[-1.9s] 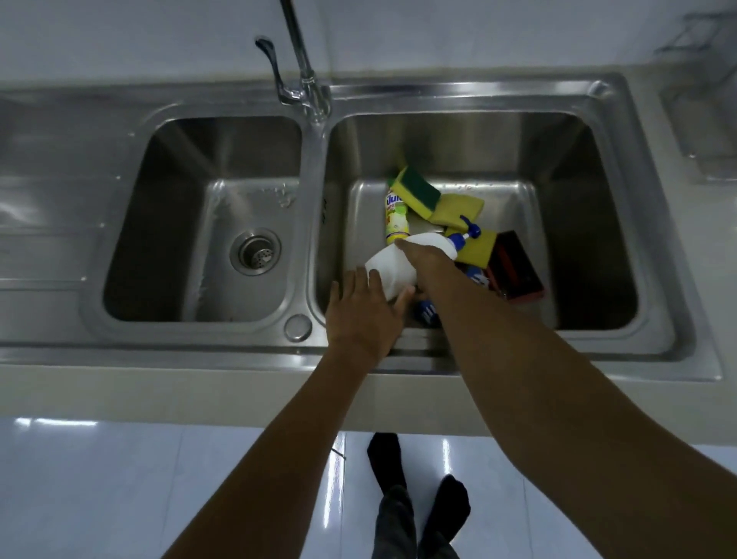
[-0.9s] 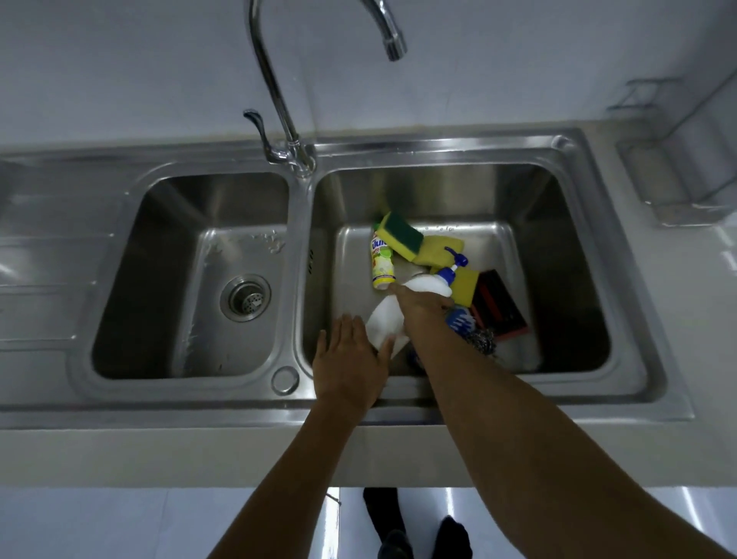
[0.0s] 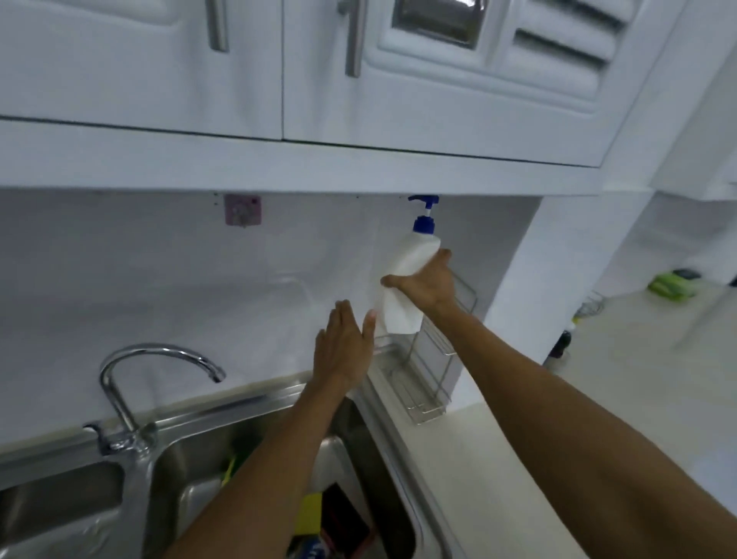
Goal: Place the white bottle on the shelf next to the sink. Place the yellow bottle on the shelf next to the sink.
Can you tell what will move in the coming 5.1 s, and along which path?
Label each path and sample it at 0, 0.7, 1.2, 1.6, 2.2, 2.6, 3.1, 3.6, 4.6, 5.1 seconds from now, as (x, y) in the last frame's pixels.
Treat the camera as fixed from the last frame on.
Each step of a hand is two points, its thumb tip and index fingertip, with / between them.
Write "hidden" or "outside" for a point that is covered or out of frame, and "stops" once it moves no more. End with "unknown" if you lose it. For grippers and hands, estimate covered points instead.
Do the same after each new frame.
white pump bottle: (409, 277) (423, 260) (413, 258) stops
yellow dish soap bottle: (230, 508) (230, 508) (230, 508) (230, 508) (230, 508) (230, 508) (230, 508) (230, 508) (258, 505) (346, 359)
left hand: (371, 313)/(344, 300) (420, 287)/(395, 285) (421, 284)/(400, 278) (421, 284)/(400, 278) (406, 292)/(380, 284) (321, 357)/(294, 346) (240, 513)/(212, 501) outside outside (336, 393)/(298, 373)
right hand: (382, 278)/(429, 255) (412, 262)/(449, 239) (402, 262)/(437, 242) (398, 262)/(435, 241) (410, 263)/(449, 254) (325, 346)/(339, 332) (258, 496)/(274, 473) (244, 544)/(262, 537) (247, 531)/(256, 514) (339, 385)/(356, 359)

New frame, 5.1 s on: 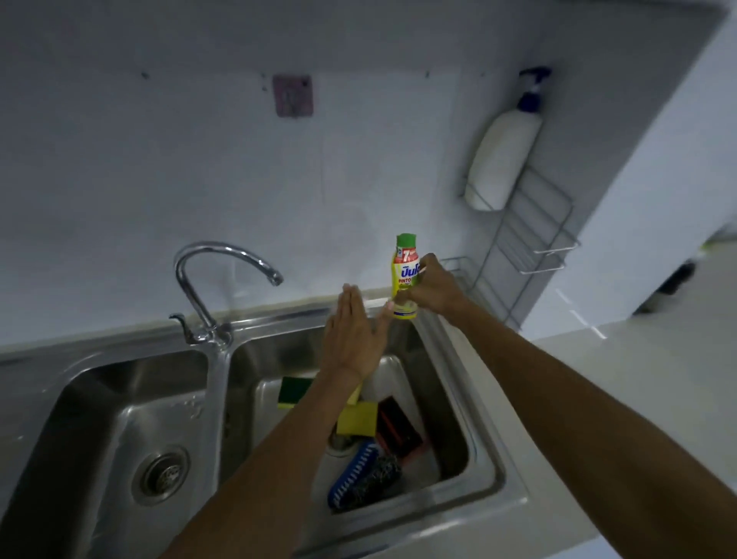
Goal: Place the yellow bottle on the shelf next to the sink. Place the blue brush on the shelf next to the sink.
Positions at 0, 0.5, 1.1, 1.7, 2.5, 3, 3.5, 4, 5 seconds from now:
yellow dish soap bottle: (405, 277) (512, 165) (494, 186) stops
blue scrub brush: (354, 474) (354, 474) (354, 474) (354, 474) (354, 474) (354, 474) (354, 474) (355, 480) (532, 218)
steel wool scourer: (375, 479) (375, 479) (375, 479) (375, 479) (375, 479) (375, 479) (375, 479) (408, 411) (502, 216)
left hand: (391, 302)/(353, 281) (492, 211)/(453, 205) (509, 211)/(468, 203) (507, 212)/(472, 200) (340, 306)/(303, 285) (303, 441)/(270, 419) (317, 476)/(290, 450) (319, 476)/(293, 453) (541, 239)/(507, 213)
right hand: (396, 298)/(416, 274) (496, 189)/(529, 162) (483, 196)/(503, 176) (482, 197)/(509, 187) (343, 301)/(377, 262) (306, 439)/(331, 398) (362, 481)/(343, 460) (363, 477)/(356, 459) (518, 215)/(536, 223)

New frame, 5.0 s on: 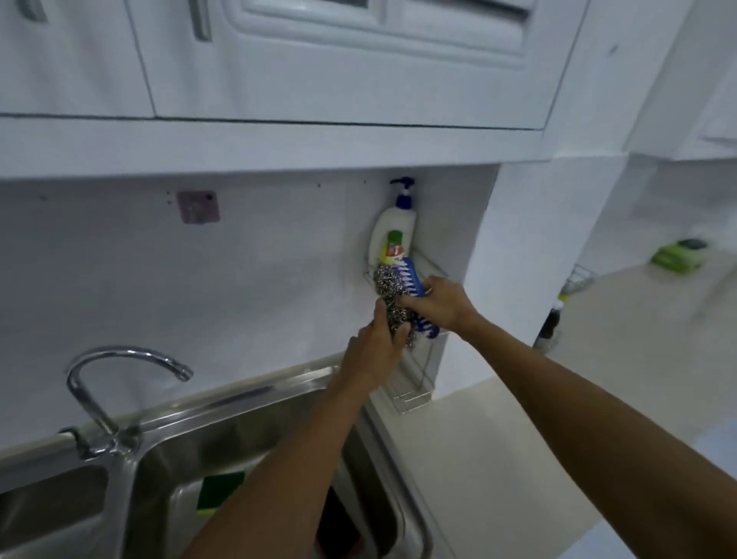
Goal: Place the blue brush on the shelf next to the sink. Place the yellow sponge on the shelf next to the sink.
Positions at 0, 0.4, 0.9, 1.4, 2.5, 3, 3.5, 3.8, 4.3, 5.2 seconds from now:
blue scrub brush: (415, 295) (437, 282) (428, 291) (421, 299) (424, 296) (424, 296) hidden hidden hidden hidden
steel wool scourer: (391, 295) (416, 280) (409, 286) (420, 315) (415, 311) (415, 311) hidden hidden hidden hidden
worn yellow sponge: (273, 480) (273, 480) (273, 480) (273, 480) (273, 480) (273, 480) (273, 480) (268, 482) (273, 503) (233, 528)
rectangular yellow sponge: (283, 513) (283, 513) (283, 513) (283, 513) (283, 513) (283, 513) (283, 513) (283, 513) (279, 530) (223, 548)
left hand: (413, 317)/(390, 295) (436, 288)/(422, 297) (430, 290)/(403, 289) (433, 317)/(413, 301) (334, 324)/(309, 304) (223, 502)/(194, 485) outside/(209, 551) outside/(211, 547) outside/(208, 550) outside/(206, 556)
right hand: (398, 296)/(416, 300) (437, 276)/(453, 279) (435, 290)/(440, 283) (432, 292)/(432, 286) (329, 307)/(334, 295) (251, 472)/(259, 455) (277, 534)/(276, 487) (270, 511)/(274, 469) (278, 530)/(287, 498) (238, 558)/(247, 509)

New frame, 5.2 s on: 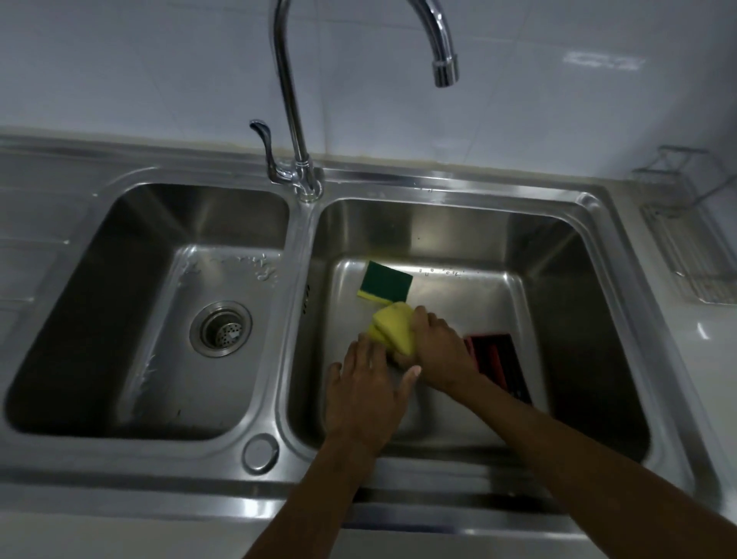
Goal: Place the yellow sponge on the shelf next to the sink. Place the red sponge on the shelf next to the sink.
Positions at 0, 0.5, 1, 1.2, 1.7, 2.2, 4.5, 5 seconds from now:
green and yellow sponge: (385, 285) (378, 283) (401, 278) (370, 320) (370, 343) (368, 338) (707, 158) (713, 160)
worn yellow sponge: (396, 324) (382, 327) (378, 329) hidden hidden hidden (695, 188) (701, 188)
rectangular yellow sponge: (381, 337) (396, 346) (390, 351) hidden hidden hidden (685, 208) (683, 202)
left hand: (415, 366)/(378, 340) (400, 344)/(362, 319) (370, 339)/(358, 350) (354, 328)/(359, 348) (355, 332)/(359, 345) (367, 325)/(357, 334) (736, 129)/(662, 138) (530, 306)/(486, 291)
right hand: (400, 355)/(419, 314) (393, 298)/(402, 278) (414, 304)/(418, 278) (393, 336)/(390, 315) (383, 326)/(404, 313) (378, 326)/(384, 314) outside/(729, 158) (566, 301)/(571, 293)

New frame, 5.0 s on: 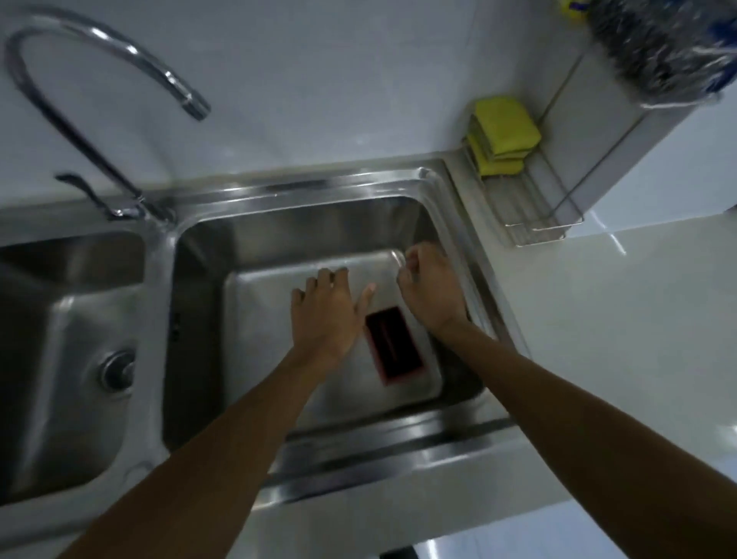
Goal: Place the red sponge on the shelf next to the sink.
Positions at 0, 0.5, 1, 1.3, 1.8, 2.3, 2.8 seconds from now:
red and black scrub sponge: (394, 343) (390, 343) (397, 308) (459, 227) (543, 195) (529, 197) (521, 205)
left hand: (369, 286)/(342, 279) (323, 368)/(295, 355) (344, 357)/(310, 325) (446, 286)/(402, 251) (509, 242)/(463, 216) (507, 252)/(462, 216) (507, 252)/(465, 214)
right hand: (406, 272)/(410, 264) (385, 340)/(400, 306) (395, 301)/(408, 290) (460, 207)/(476, 207) (548, 170)/(571, 173) (532, 179)/(539, 174) (529, 185)/(541, 171)

